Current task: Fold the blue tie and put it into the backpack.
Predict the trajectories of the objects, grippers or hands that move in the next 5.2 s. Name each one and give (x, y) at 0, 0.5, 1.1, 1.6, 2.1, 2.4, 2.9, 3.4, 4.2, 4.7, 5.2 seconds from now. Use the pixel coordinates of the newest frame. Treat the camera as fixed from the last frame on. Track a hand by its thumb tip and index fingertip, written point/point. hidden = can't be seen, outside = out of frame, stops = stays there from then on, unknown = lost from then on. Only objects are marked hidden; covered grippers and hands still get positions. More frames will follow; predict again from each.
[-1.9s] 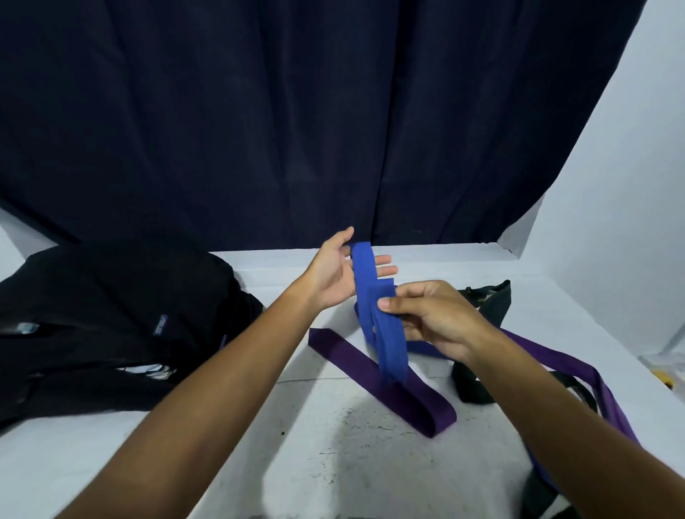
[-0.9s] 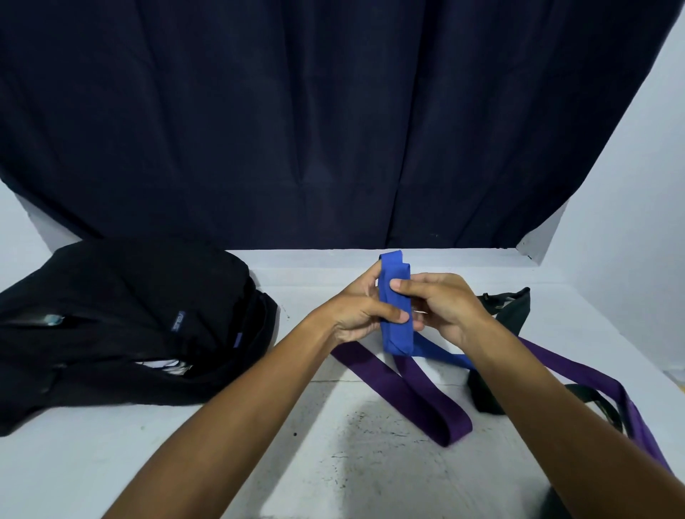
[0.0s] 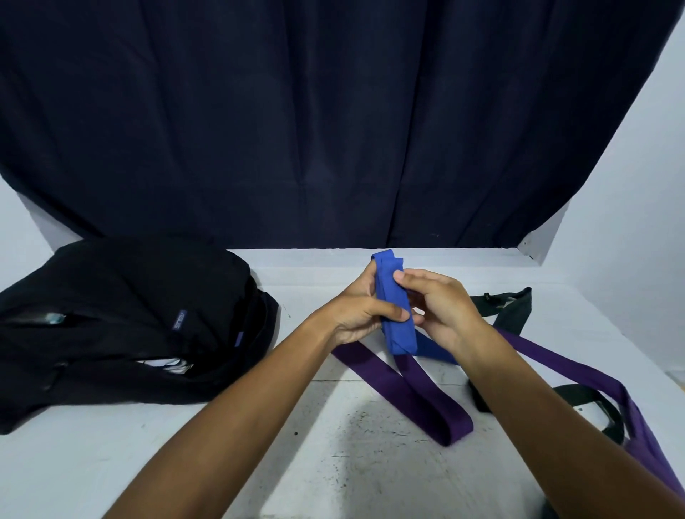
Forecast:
blue tie: (394, 302) (395, 305) (394, 305) (418, 283) (427, 267) (429, 267) (430, 282) (423, 288) (456, 240) (428, 235) (415, 283)
left hand: (408, 319)/(411, 267) (404, 324)/(409, 271) (406, 325)/(408, 273) (384, 230)/(409, 231) (408, 260)/(429, 257) (407, 235)/(429, 257) (448, 257)/(452, 268) (440, 264)/(444, 268) (362, 303)/(379, 387) (397, 220)/(417, 273) (370, 205)/(405, 232)
right hand: (392, 276)/(389, 279) (386, 282)/(387, 287) (382, 280)/(381, 287) (402, 247)/(406, 244) (424, 208)/(430, 211) (426, 205)/(428, 210) (425, 218)/(427, 219) (421, 228)/(419, 245) (508, 125)/(510, 127) (443, 158)/(441, 157) (409, 255)/(401, 255)

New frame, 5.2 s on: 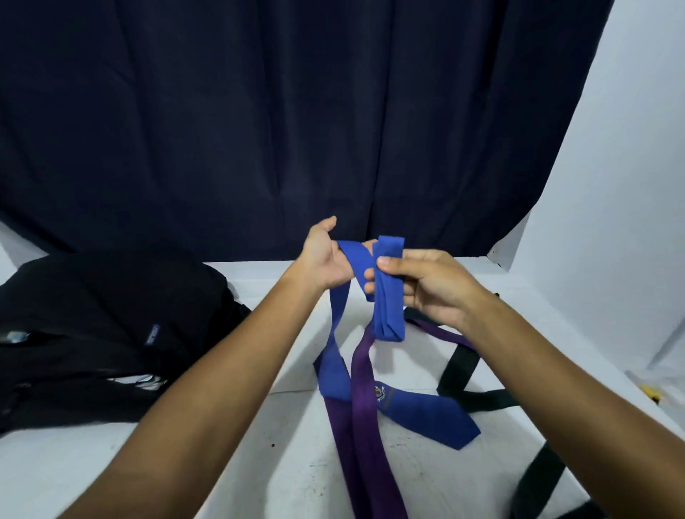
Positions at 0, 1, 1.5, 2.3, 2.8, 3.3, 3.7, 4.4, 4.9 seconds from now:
blue tie: (385, 291) (375, 308) (376, 301) (371, 298) (370, 302) (395, 292) (415, 276) (412, 215) (398, 223)
left hand: (342, 217)/(376, 242) (366, 242)/(404, 278) (386, 318)/(399, 268) (383, 317)/(393, 267) (382, 325)/(393, 272) (335, 230)/(349, 247) (383, 261)/(389, 252) (384, 339)/(370, 344) (392, 249)/(392, 225)
right hand: (378, 264)/(371, 264) (366, 285)/(361, 283) (360, 287)/(379, 281) (376, 273)/(372, 272) (363, 279)/(367, 278) (383, 259)/(379, 261) (399, 243)/(399, 245) (420, 158)/(419, 162) (395, 177)/(396, 189)

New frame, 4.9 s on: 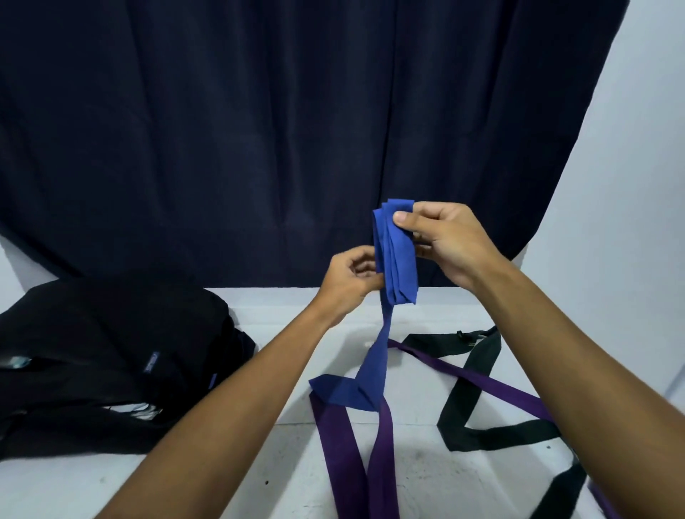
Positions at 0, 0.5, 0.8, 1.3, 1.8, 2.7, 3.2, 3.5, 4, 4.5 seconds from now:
blue tie: (396, 257) (418, 230) (424, 193) (394, 242) (392, 278) (392, 293) (389, 302) (388, 304) (397, 276) (375, 339)
left hand: (390, 281)/(391, 258) (378, 331)/(362, 341) (340, 261)/(322, 275) (377, 259)/(388, 265) (376, 256)/(395, 272) (393, 277)/(404, 281) (394, 286)/(400, 281) (393, 287)/(399, 283) (355, 300)/(367, 330) (341, 254)/(374, 278)
right hand: (392, 215)/(393, 227) (431, 181)/(424, 186) (449, 154)/(437, 156) (403, 193)/(391, 197) (396, 229)/(390, 234) (392, 243)/(392, 252) (380, 256)/(381, 268) (387, 255)/(388, 252) (394, 241)/(396, 236) (370, 325)/(365, 311)

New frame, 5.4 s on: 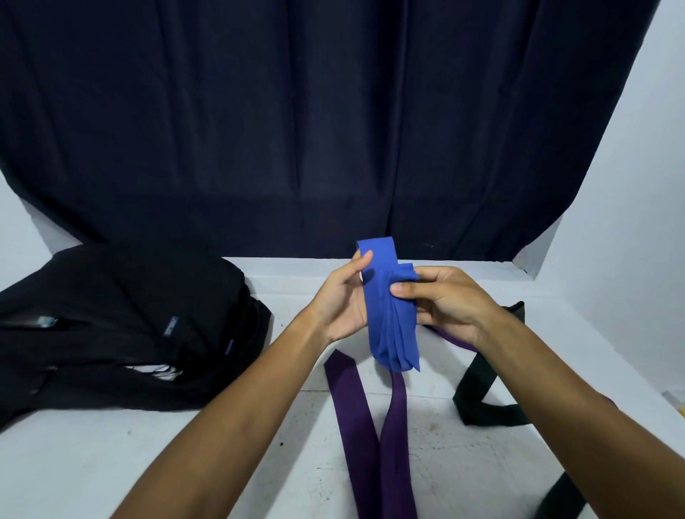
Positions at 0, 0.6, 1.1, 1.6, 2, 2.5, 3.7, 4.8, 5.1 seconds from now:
blue tie: (390, 308) (383, 303) (381, 313) (391, 309) (392, 292) (397, 302) (390, 299) (361, 317) (347, 317)
left hand: (384, 255)/(393, 262) (395, 319)/(386, 246) (396, 305)/(396, 260) (365, 231)/(394, 251) (367, 248)/(391, 256) (401, 282)/(408, 279) (360, 284)/(398, 300) (375, 331)/(376, 308) (358, 325)/(362, 299)
right hand: (388, 293)/(384, 281) (370, 289)/(381, 271) (377, 288)/(374, 285) (380, 264)/(375, 260) (386, 246)/(390, 245) (390, 249)/(391, 251) (386, 269)/(380, 263) (373, 305)/(379, 306) (370, 324)/(366, 322)

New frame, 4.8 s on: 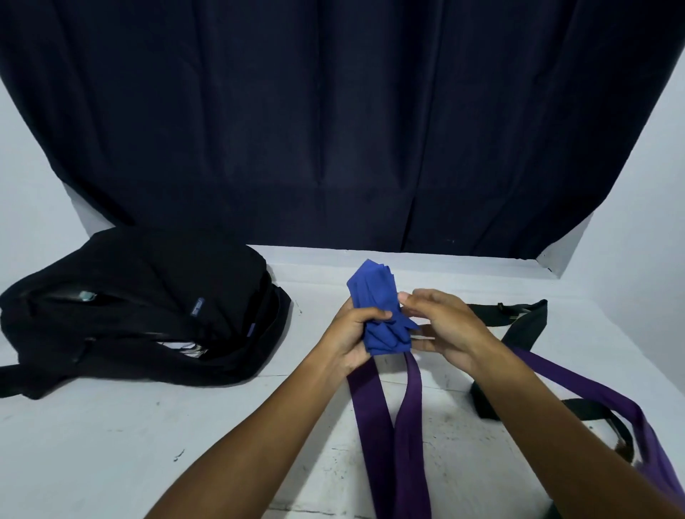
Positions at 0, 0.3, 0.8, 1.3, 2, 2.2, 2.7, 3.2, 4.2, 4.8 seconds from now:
blue tie: (381, 305) (367, 305) (363, 309) (355, 319) (169, 310) (128, 298) (136, 323) (103, 300) (164, 267) (166, 262)
black backpack: (148, 308) (148, 308) (148, 308) (148, 308) (148, 308) (148, 308) (156, 316) (148, 314) (156, 307) (165, 308)
left hand: (394, 319)/(396, 297) (377, 314)/(382, 288) (367, 293)/(380, 292) (362, 295)/(364, 293) (171, 286)/(174, 286) (113, 263)/(120, 271) (123, 298)/(125, 290) (109, 225)/(104, 228) (104, 195)/(98, 201) (102, 191)/(99, 197)
right hand: (393, 294)/(399, 295) (390, 313)/(386, 310) (371, 310)/(379, 309) (349, 333)/(347, 331) (148, 311)/(145, 311) (99, 300)/(101, 293) (97, 321)/(111, 305) (65, 296)/(74, 286) (137, 256)/(159, 253) (144, 244)/(164, 249)

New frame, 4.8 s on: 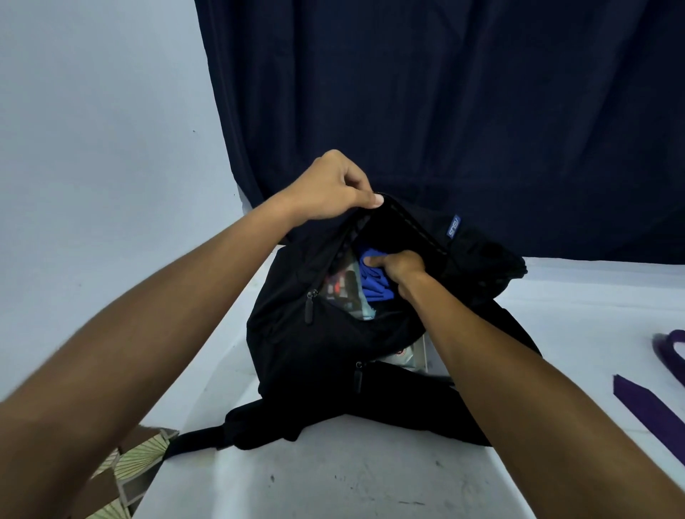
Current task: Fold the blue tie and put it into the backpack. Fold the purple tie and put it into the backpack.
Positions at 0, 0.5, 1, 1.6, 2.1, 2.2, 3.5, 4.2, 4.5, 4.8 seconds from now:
blue tie: (374, 278) (375, 282) (371, 276) (395, 312) stops
purple tie: (670, 342) (670, 342) (670, 342) (670, 342) (675, 343) (666, 343) (603, 333) (609, 331) outside (590, 306)
left hand: (381, 201)/(370, 209) (381, 210)/(373, 219) (391, 227)/(383, 234) (624, 346)/(626, 337) outside outside (600, 314)/(634, 315) (664, 289)/(663, 305) outside (654, 303)/(636, 306)
right hand: (367, 260)/(378, 264) (364, 271)/(385, 270) (365, 278)/(384, 263) (679, 388)/(655, 370) outside outside outside outside outside outside

